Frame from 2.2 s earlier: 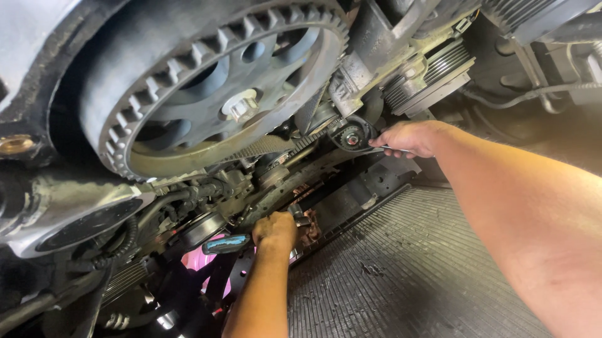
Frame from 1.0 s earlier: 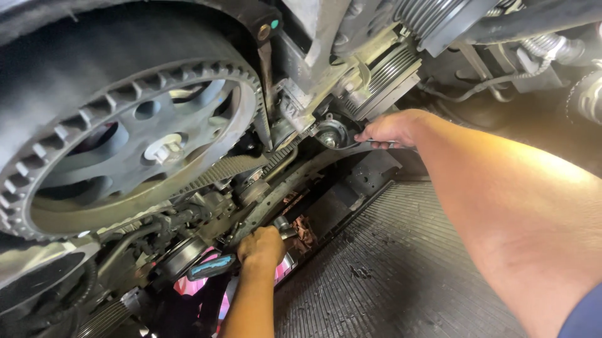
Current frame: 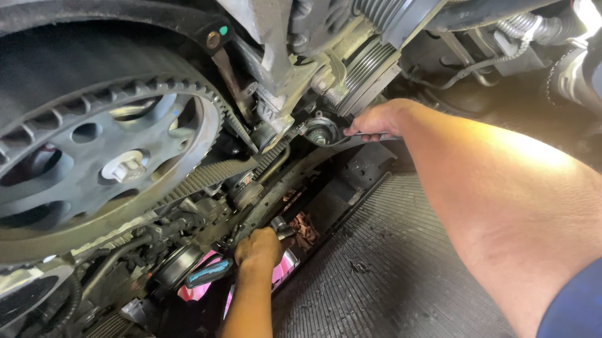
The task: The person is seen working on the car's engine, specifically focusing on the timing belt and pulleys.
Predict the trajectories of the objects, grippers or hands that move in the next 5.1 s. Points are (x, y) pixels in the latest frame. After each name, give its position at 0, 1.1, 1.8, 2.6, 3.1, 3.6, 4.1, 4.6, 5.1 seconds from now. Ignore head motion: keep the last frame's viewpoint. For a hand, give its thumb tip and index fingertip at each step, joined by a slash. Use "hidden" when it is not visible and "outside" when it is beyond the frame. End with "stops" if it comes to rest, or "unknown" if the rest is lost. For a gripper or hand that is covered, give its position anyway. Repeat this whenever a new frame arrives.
large ratchet with blue and black handle: (236, 262) (239, 263) (236, 259) (235, 258) (237, 262) (240, 263) (251, 276) (255, 255) outside
left hand: (294, 242)/(272, 247) (293, 242)/(273, 245) (291, 237)/(267, 239) (291, 239)/(269, 244) (294, 239)/(270, 245) (296, 241)/(273, 247) (288, 253)/(283, 250) (296, 250)/(280, 238) outside
right hand: (344, 133)/(357, 138) (344, 131)/(359, 135) (345, 129)/(359, 133) (347, 129)/(360, 134) (344, 130)/(360, 134) (343, 130)/(357, 133) (350, 127)/(355, 139) (395, 199)/(420, 194) (479, 299)/(531, 298)

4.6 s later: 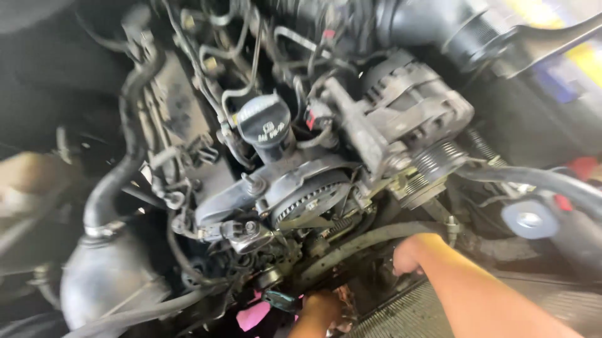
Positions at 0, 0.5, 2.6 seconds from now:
large ratchet with blue and black handle: (303, 304) outside outside
left hand: (330, 304)/(319, 296) outside unknown
right hand: (395, 273)/(411, 272) (405, 296)/(437, 309) outside

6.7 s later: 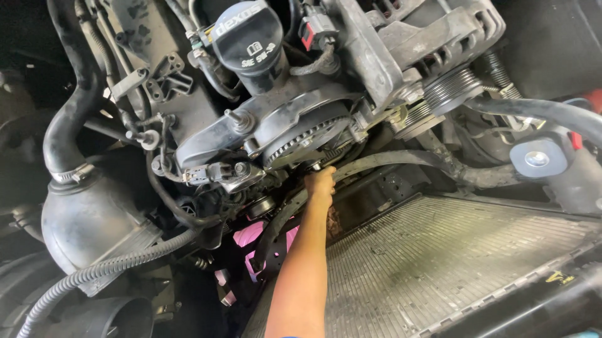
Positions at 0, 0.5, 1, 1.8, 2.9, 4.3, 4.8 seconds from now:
slim deep chrome socket: (316, 168) (331, 216) outside hidden outside outside outside
left hand: (333, 167)/(329, 171) (329, 227)/(325, 216) outside/(307, 326) outside outside outside outside

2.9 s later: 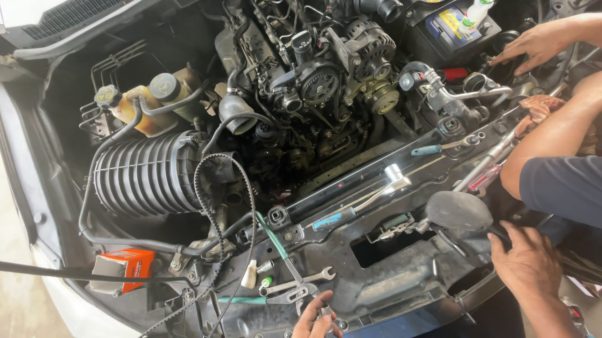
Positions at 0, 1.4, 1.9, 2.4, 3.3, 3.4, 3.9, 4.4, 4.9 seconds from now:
large ratchet with blue and black handle: (359, 206) (359, 206) (370, 203) (447, 316) outside outside (465, 335) (359, 208) (383, 191)
large chrome socket: (394, 174) (394, 174) (395, 179) (505, 298) outside outside (483, 312) (400, 180) (402, 169)
slim deep chrome socket: (326, 313) (451, 311) (482, 317) (530, 326) outside outside outside (528, 265) (564, 102)
left hand: (325, 319)/(327, 298) (403, 295)/(394, 274) (408, 201)/(387, 180) (513, 315)/(476, 302) outside outside outside/(460, 314) (403, 204)/(396, 188) (451, 185)/(436, 164)
right hand: (490, 238)/(504, 223) (437, 321)/(432, 287) outside/(462, 334) (565, 294)/(512, 288) outside outside outside/(479, 337) (546, 274)/(527, 250) (568, 110)/(568, 99)

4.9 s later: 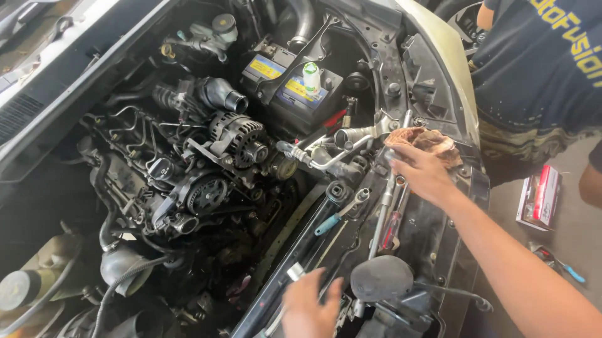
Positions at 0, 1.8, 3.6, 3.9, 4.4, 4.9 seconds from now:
slim deep chrome socket: (390, 156) (471, 179) hidden hidden hidden hidden
long steel breaker bar with extension: (388, 195) (402, 264) (396, 190) (404, 180) stops
left hand: (339, 280)/(317, 264) (364, 322)/(358, 309) (393, 213)/(389, 200) (394, 210)/(388, 193) (388, 203)/(384, 188) (385, 201)/(383, 188)
right hand: (395, 165)/(393, 149) (484, 183)/(472, 168) (531, 254)/(520, 251) (506, 295)/(503, 294) (428, 313)/(430, 305) (416, 308)/(423, 298)

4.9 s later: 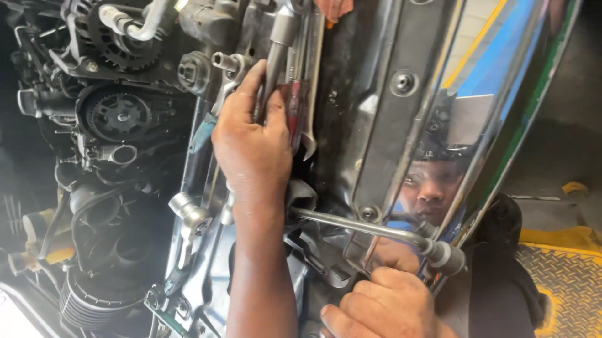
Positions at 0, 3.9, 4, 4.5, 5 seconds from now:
large chrome socket: (182, 205) outside (278, 304) (426, 13) outside
long steel breaker bar with extension: (282, 33) (308, 39) stops
left hand: (275, 93)/(259, 63) (258, 321)/(240, 311) unknown
right hand: (322, 322)/(331, 310) outside unknown

